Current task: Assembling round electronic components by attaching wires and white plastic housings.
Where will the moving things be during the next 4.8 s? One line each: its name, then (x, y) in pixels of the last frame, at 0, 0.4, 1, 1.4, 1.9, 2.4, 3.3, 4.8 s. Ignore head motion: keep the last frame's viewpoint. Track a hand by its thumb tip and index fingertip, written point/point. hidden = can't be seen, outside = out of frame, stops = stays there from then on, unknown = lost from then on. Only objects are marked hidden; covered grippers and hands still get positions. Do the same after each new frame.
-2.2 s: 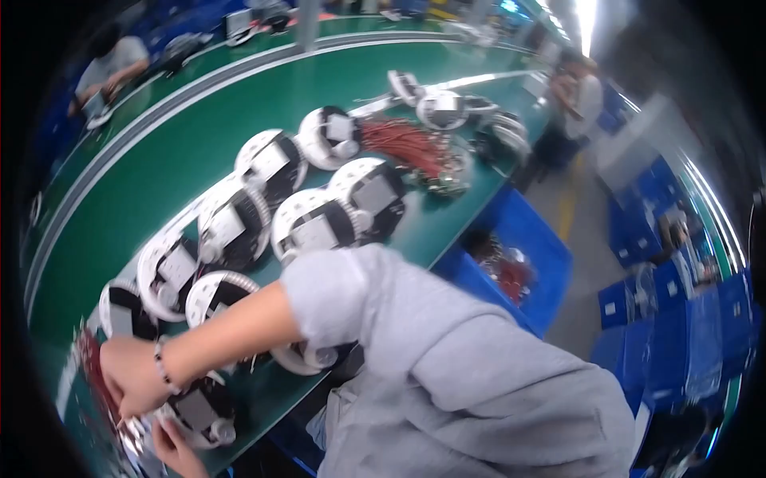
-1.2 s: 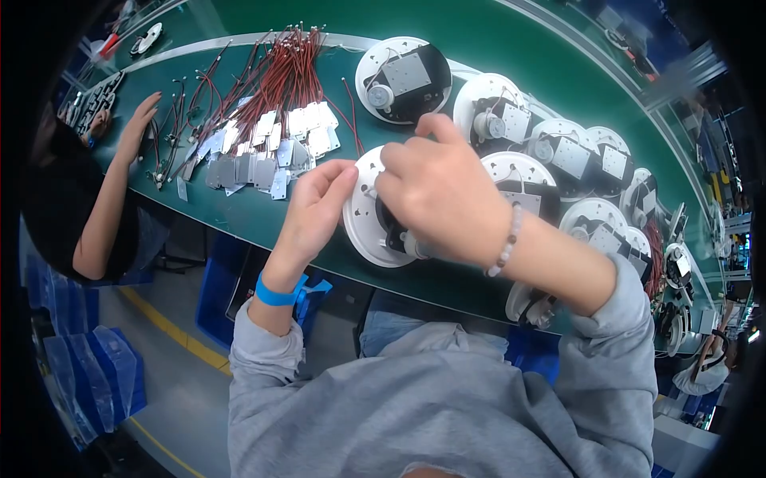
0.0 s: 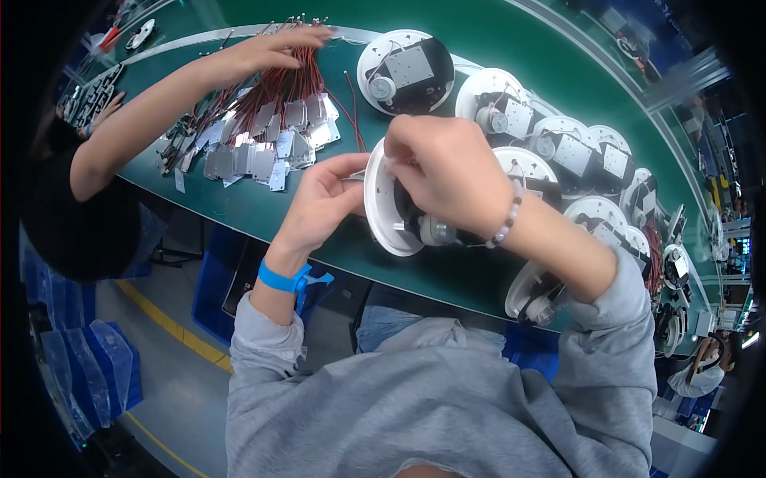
round white housing with black core and motor: (401, 203) (405, 195) (405, 194) (410, 193) (409, 193) (416, 196) (420, 198) (408, 151)
left hand: (372, 183)/(385, 159) (373, 171)/(384, 160) (378, 176)/(387, 157) (380, 174)/(390, 157) (379, 169)/(389, 155) (386, 175)/(395, 161) (320, 161)/(330, 156) unknown
right hand: (402, 159)/(402, 152) (409, 164)/(413, 155) (409, 165)/(402, 161) (410, 157)/(405, 151) (409, 154)/(400, 137) (418, 163)/(411, 156) (380, 134)/(399, 161) (615, 110)/(610, 97)

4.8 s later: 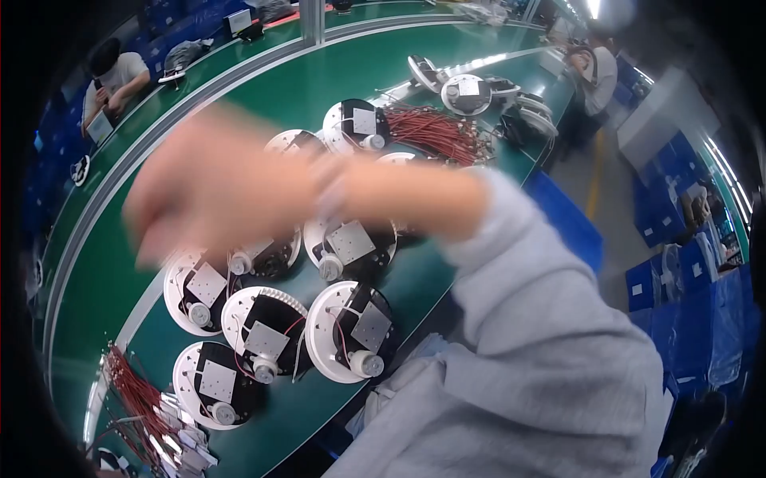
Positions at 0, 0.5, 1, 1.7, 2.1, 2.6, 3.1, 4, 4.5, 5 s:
red wire harness with small green board: hidden hidden (472, 96) (138, 354) (107, 433) (170, 412) (152, 406) (189, 352) (191, 380) (163, 346)
right hand: (181, 246)/(176, 232) (478, 124)/(489, 121) (447, 52)/(453, 66) (153, 399)/(148, 384) (131, 425)/(78, 369) (141, 416)/(149, 418) (109, 369)/(135, 380) (192, 347)/(191, 343) (193, 366)/(195, 359) (163, 332)/(171, 324)

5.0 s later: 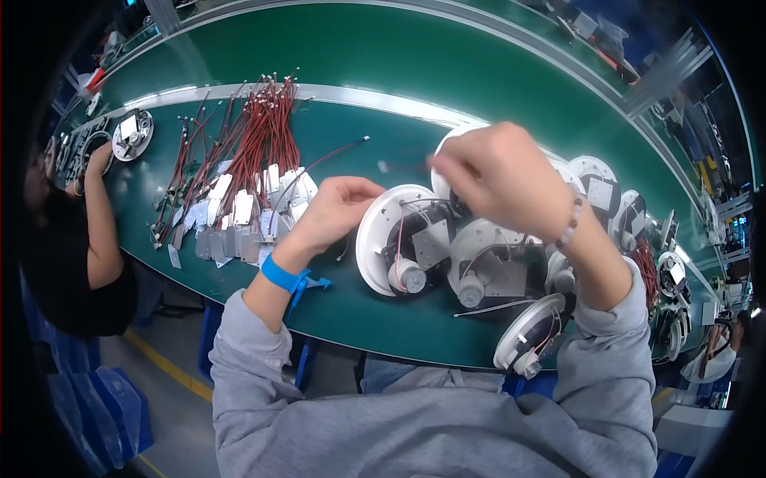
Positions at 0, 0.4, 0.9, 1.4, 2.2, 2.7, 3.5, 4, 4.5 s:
round white housing with black core and motor: (405, 241) (403, 243) (405, 241) (405, 240) (408, 240) (414, 248) (405, 256) (400, 256) (409, 306)
red wire harness with small green board: (421, 165) (423, 202) (421, 203) (414, 205) (413, 205) (418, 208) (414, 211) (431, 225) (427, 261)
left hand: (387, 202)/(391, 200) (383, 200)/(387, 203) (384, 198)/(388, 196) (383, 195)/(385, 191) (387, 194)/(389, 192) (395, 198)/(393, 194) (391, 212)/(396, 210) (384, 201)/(391, 208) (284, 232)/(288, 232)
right hand: (447, 161)/(458, 167) (447, 202)/(453, 200) (443, 190)/(447, 189) (443, 194)/(445, 192) (426, 203)/(426, 198) (436, 206)/(434, 204) (416, 210)/(409, 183) (408, 205)/(404, 186) (410, 235)/(404, 242)

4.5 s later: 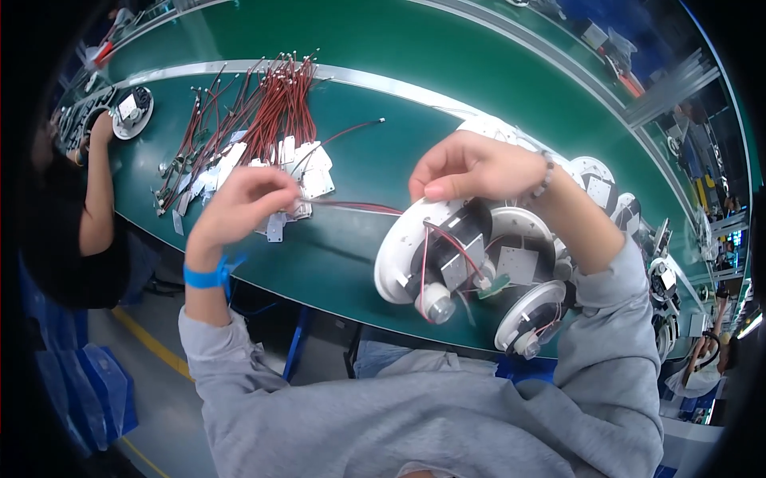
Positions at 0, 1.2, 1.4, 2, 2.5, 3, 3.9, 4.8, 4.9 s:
round white housing with black core and motor: (431, 253) (393, 323) (396, 314) (149, 117) stops
red wire harness with small green board: (437, 231) (455, 218) (462, 203) hidden hidden hidden hidden hidden hidden
left hand: (295, 196)/(298, 198) (411, 234)/(415, 220) (423, 213)/(400, 212) (153, 124)/(147, 123) (310, 137)/(297, 125) (211, 67)/(225, 72) (192, 34)/(210, 27) (567, 158)/(577, 121) (556, 163)/(568, 137)
right hand: (425, 200)/(417, 208) (451, 170)/(444, 187) (472, 167)/(461, 175) (688, 256)/(682, 238) (648, 256)/(636, 239) (663, 288)/(664, 284) (659, 244)/(660, 244) (574, 162)/(579, 151) (595, 160)/(594, 138)

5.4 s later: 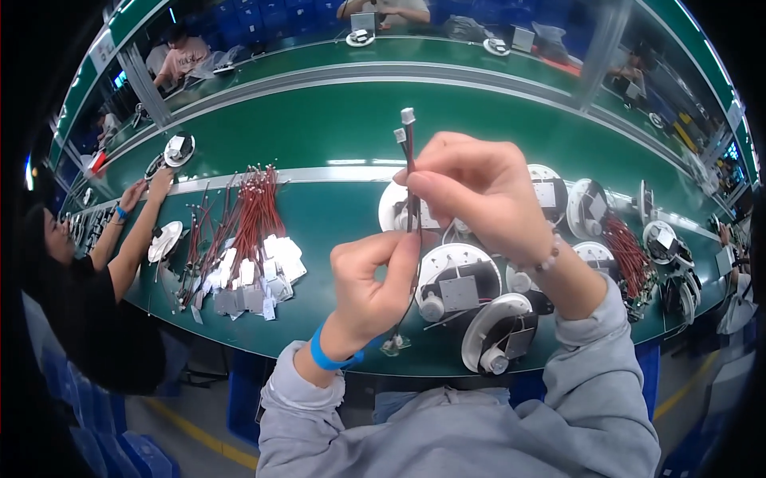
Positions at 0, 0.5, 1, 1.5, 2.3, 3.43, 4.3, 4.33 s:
round white housing with black core and motor: (499, 335) (499, 335) (502, 335) (507, 391) (374, 324) (375, 305) (371, 297) (369, 297)
red wire harness with small green board: (413, 215) (612, 285) (516, 290) (472, 288) (370, 279) (372, 288) (377, 272) (375, 271)
left hand: (409, 236)/(431, 243) (467, 283)/(480, 268) (474, 350)/(479, 323) (503, 414)/(509, 369) (337, 299)/(345, 321) (343, 284)/(343, 312) (341, 280)/(343, 303) (339, 281)/(342, 303)
right hand: (419, 185)/(404, 180) (694, 244)/(677, 237) (527, 292)/(527, 286) (516, 372)/(518, 367) (379, 276)/(383, 272) (378, 285)/(379, 281) (374, 280)/(374, 276) (376, 276)/(375, 273)

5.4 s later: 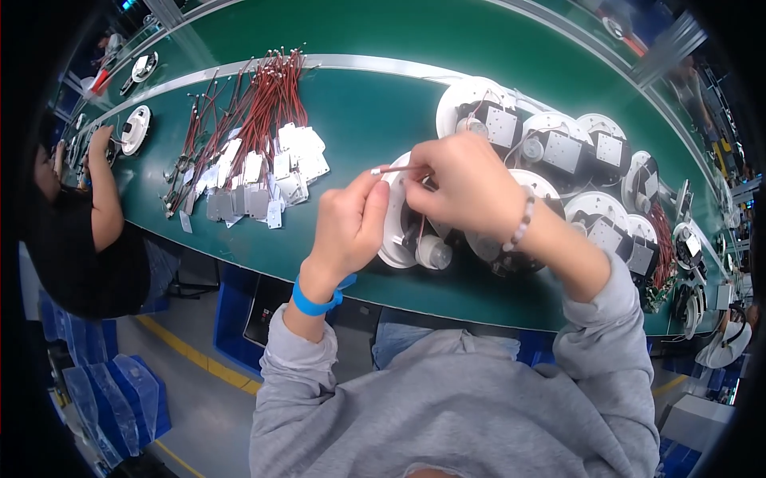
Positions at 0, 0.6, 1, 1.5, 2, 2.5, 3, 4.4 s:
round white housing with black core and motor: (415, 215) (415, 209) (413, 204) (413, 204) (417, 199) (431, 208) (434, 227) (364, 230)
red wire harness with small green board: (403, 168) (400, 163) (403, 169) (403, 169) (401, 165) (411, 183) (368, 177) (352, 177)
left hand: (385, 186)/(394, 170) (368, 171)/(391, 175) (363, 169)/(367, 169) (364, 170)/(368, 166) (370, 166)/(375, 161) (388, 177)/(395, 175) (299, 170)/(304, 164) (301, 177)/(316, 194)
right hand: (418, 180)/(424, 177) (417, 164)/(416, 159) (418, 154)/(414, 146) (413, 162)/(419, 158) (407, 161)/(413, 159) (415, 174)/(410, 163) (420, 176)/(417, 180) (355, 150)/(341, 157)

